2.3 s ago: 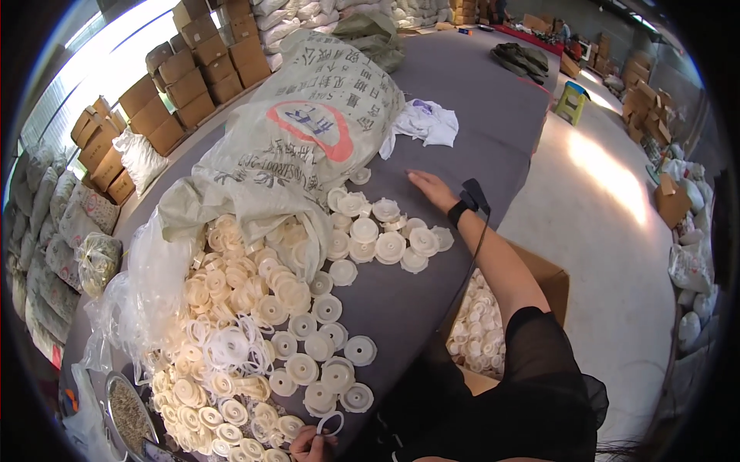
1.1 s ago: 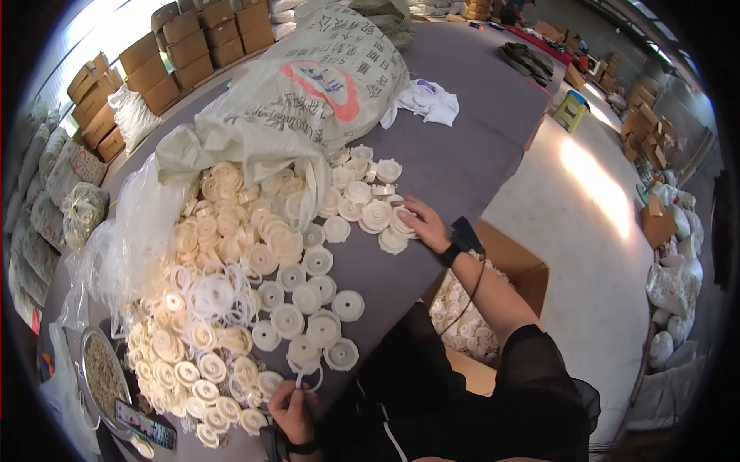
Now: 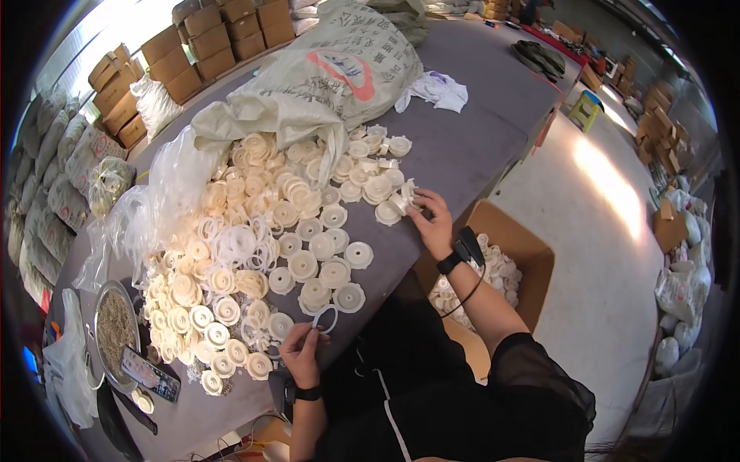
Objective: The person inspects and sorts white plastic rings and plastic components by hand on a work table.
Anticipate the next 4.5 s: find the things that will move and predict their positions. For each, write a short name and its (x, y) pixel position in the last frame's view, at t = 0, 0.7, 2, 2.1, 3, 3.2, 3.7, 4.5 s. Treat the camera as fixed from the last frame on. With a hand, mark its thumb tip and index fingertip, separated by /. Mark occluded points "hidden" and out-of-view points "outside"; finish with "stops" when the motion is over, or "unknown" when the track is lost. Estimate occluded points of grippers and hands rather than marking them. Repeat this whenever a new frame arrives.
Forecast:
white plastic cap: (404, 196) (346, 294) (339, 322) (341, 332) (410, 136) stops
white plastic cap: hidden (414, 202) (414, 202) (414, 202) (411, 202) (412, 204) (366, 274) (319, 299)
thin white plastic ring: (325, 320) (347, 317) (327, 317) (332, 326) hidden hidden hidden hidden
left hand: (316, 331)/(317, 325) (326, 323)/(326, 315) (311, 317)/(307, 307) (310, 313)/(309, 306) (324, 322)/(320, 313) (292, 322)/(283, 310) (249, 325)/(243, 319) (265, 326)/(257, 321)
right hand: (408, 214)/(412, 203) (357, 288)/(352, 284) (345, 306)/(332, 308) (344, 311)/(332, 313) (417, 217)/(418, 203) (419, 223)/(418, 208) (382, 265)/(377, 264) (339, 297)/(333, 298)

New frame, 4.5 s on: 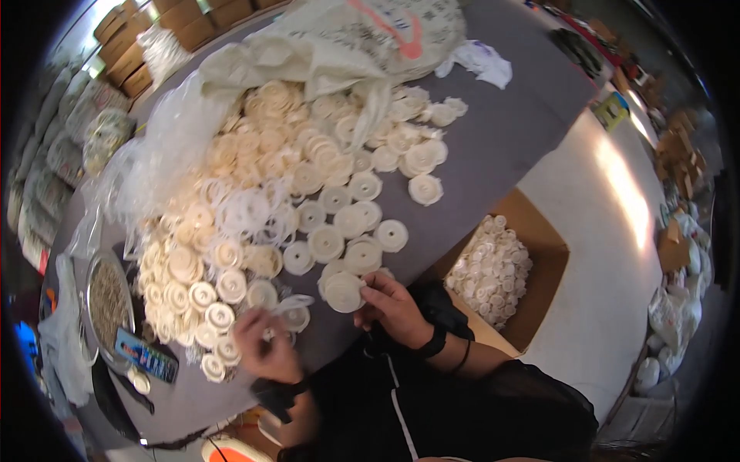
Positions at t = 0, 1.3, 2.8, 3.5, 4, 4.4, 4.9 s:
white plastic cap: (343, 291) (349, 309) (468, 120) stops
white plastic cap: hidden hidden (438, 181) (371, 263) (345, 288) (337, 289) (367, 279)
thin white plastic ring: (291, 306) (346, 312) hidden hidden hidden hidden hidden
thin white plastic ring: hidden hidden hidden (221, 285) (346, 303) (336, 292) (358, 288)
left hand: (276, 319)/(268, 315) (323, 317)/(321, 302) (290, 318)/(284, 310) (213, 297)/(207, 290) (331, 307)/(325, 306) (334, 318)/(328, 314) (352, 311)/(327, 293)
right hand: (365, 289)/(358, 287) (366, 309)/(357, 305) (436, 196)/(437, 181) (392, 266)/(380, 256) (369, 291)/(356, 281) (365, 288)/(352, 283) (378, 298)/(375, 276)

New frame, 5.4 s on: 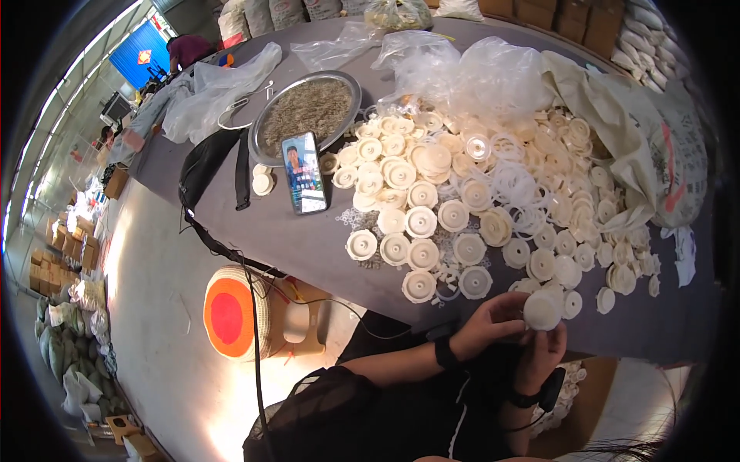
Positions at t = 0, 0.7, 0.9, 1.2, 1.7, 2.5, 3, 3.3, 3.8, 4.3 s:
white plastic cap: (542, 310) (527, 325) (517, 337) (509, 357) (528, 326) (637, 306) stops
white plastic cap: (605, 300) (605, 300) (605, 300) (605, 300) (605, 300) (604, 297) (600, 297) (595, 318) (545, 307) (546, 313)
thin white plastic ring: (542, 311) (527, 326) (518, 338) (510, 358) (530, 327) hidden hidden hidden hidden hidden
thin white plastic ring: hidden hidden hidden hidden hidden hidden hidden (527, 196) (542, 312) (542, 313)
left hand: (519, 324)/(531, 304) (508, 326)/(520, 316) (504, 325)/(521, 327) (514, 339)/(517, 347) (508, 345)/(525, 322) (492, 301)/(498, 296) (518, 219)/(524, 210) (512, 211)/(517, 203) (517, 326)/(535, 324) (519, 328)/(533, 319)
right hand: (542, 329)/(546, 316) (536, 344)/(534, 326) (537, 346)/(527, 335) (535, 344)/(523, 341) (541, 349)/(534, 326) (602, 308)/(615, 302) (590, 301)/(606, 297) (595, 321)/(603, 313) (551, 319)/(555, 301) (551, 324)/(557, 306)

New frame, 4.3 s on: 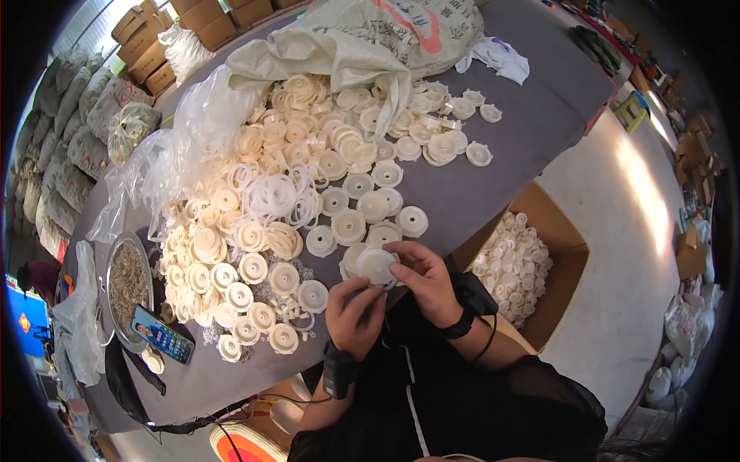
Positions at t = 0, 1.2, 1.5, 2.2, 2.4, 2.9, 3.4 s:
white plastic cap: (478, 154) (478, 154) (478, 154) (478, 154) (490, 135) (483, 128) (483, 128)
white plastic cap: (377, 267) (381, 280) (375, 267) (467, 172) (478, 154) stops
white plastic cap: hidden hidden hidden hidden hidden (428, 168) (420, 183)
thin white plastic ring: (377, 268) (381, 281) (375, 268) (467, 172) (478, 154) hidden hidden
left hand: (376, 295)/(372, 283) (366, 292)/(366, 274) (371, 291)/(363, 264) (368, 290)/(364, 274) (357, 289)/(356, 280) (308, 274)/(301, 262) (278, 269)/(271, 261)
right hand: (394, 267)/(386, 247) (399, 258)/(385, 250) (399, 274)/(387, 244) (475, 192)/(476, 169) (488, 160)/(486, 140) (436, 178)/(436, 161) (426, 194)/(433, 187)

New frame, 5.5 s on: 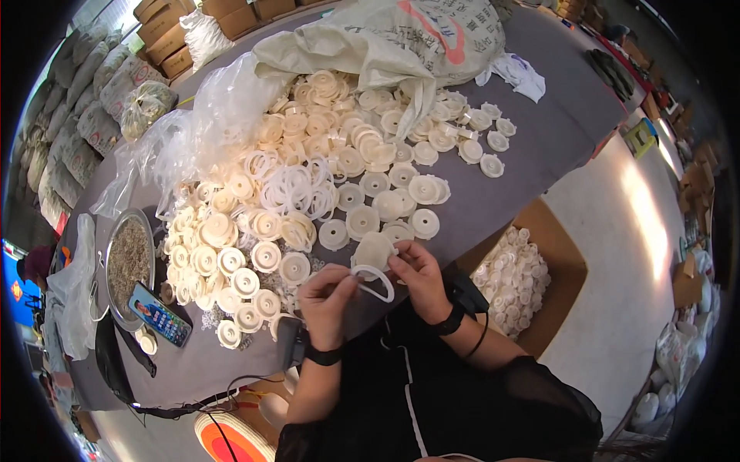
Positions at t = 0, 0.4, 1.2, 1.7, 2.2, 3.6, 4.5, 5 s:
white plastic cap: (372, 254) (370, 276) (386, 302) (400, 291) (329, 256) (296, 243) (389, 206) hidden
thin white plastic ring: (372, 283) (370, 279) (386, 303) (400, 292) (329, 256) (296, 243) (389, 206) hidden
left hand: (344, 278)/(340, 275) (356, 278)/(351, 280) (359, 296)/(359, 285) (380, 301)/(374, 266) (309, 268)/(304, 243) (274, 244)/(284, 229) (363, 200)/(367, 193) (302, 226)/(306, 222)
right hand: (394, 257)/(391, 250) (390, 283)/(383, 273) (410, 288)/(399, 293) (424, 273)/(406, 280) (485, 213)/(495, 196) (489, 218)/(495, 200) (484, 213)/(491, 196) (470, 155)/(470, 166)

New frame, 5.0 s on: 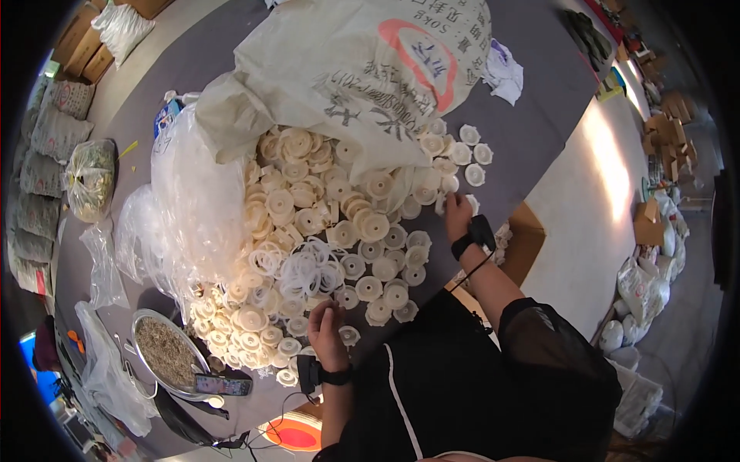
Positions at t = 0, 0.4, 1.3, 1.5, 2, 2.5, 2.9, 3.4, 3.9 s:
white plastic cap: hidden hidden hidden hidden (434, 213) (335, 317) (333, 334) (335, 317) (471, 215)
thin white plastic ring: hidden hidden (273, 291) (284, 304) (301, 297) (335, 318) (333, 334) (335, 317) (471, 215)
left hand: (328, 310)/(328, 303) (317, 330)/(318, 324) (274, 307)/(269, 303) (279, 317)/(274, 314) (296, 315)/(293, 309) (319, 324)/(314, 323) (313, 330)/(309, 329) (318, 324)/(316, 310) (338, 308)/(336, 295)
right hand: (447, 190)/(446, 194) (426, 175)/(435, 158) (431, 188)/(434, 182) (425, 210)/(430, 200) (423, 219)/(429, 203) (353, 305)/(338, 306) (344, 327)/(332, 322) (351, 324)/(331, 309) (467, 226)/(472, 212)

